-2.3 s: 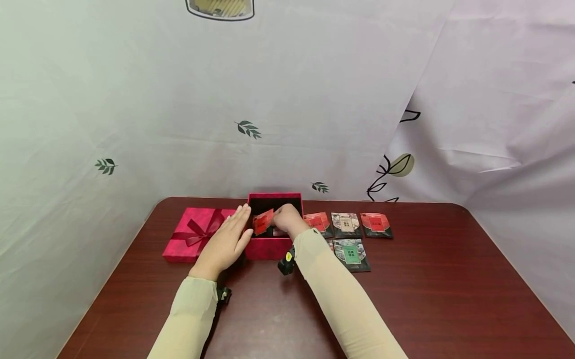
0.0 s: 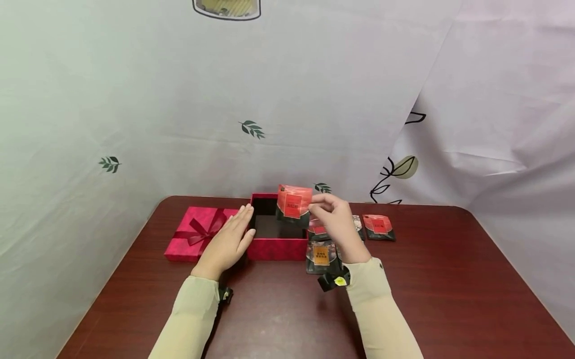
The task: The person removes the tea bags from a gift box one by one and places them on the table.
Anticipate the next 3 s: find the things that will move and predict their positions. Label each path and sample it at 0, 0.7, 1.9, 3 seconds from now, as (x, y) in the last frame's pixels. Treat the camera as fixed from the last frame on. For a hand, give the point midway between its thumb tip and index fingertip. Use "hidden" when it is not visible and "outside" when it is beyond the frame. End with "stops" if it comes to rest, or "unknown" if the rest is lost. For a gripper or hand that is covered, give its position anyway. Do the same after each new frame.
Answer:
red and black tea bag packet: (294, 205) (336, 214) (384, 241) (387, 255)
right hand: (305, 205) (349, 211) (397, 238) (399, 252)

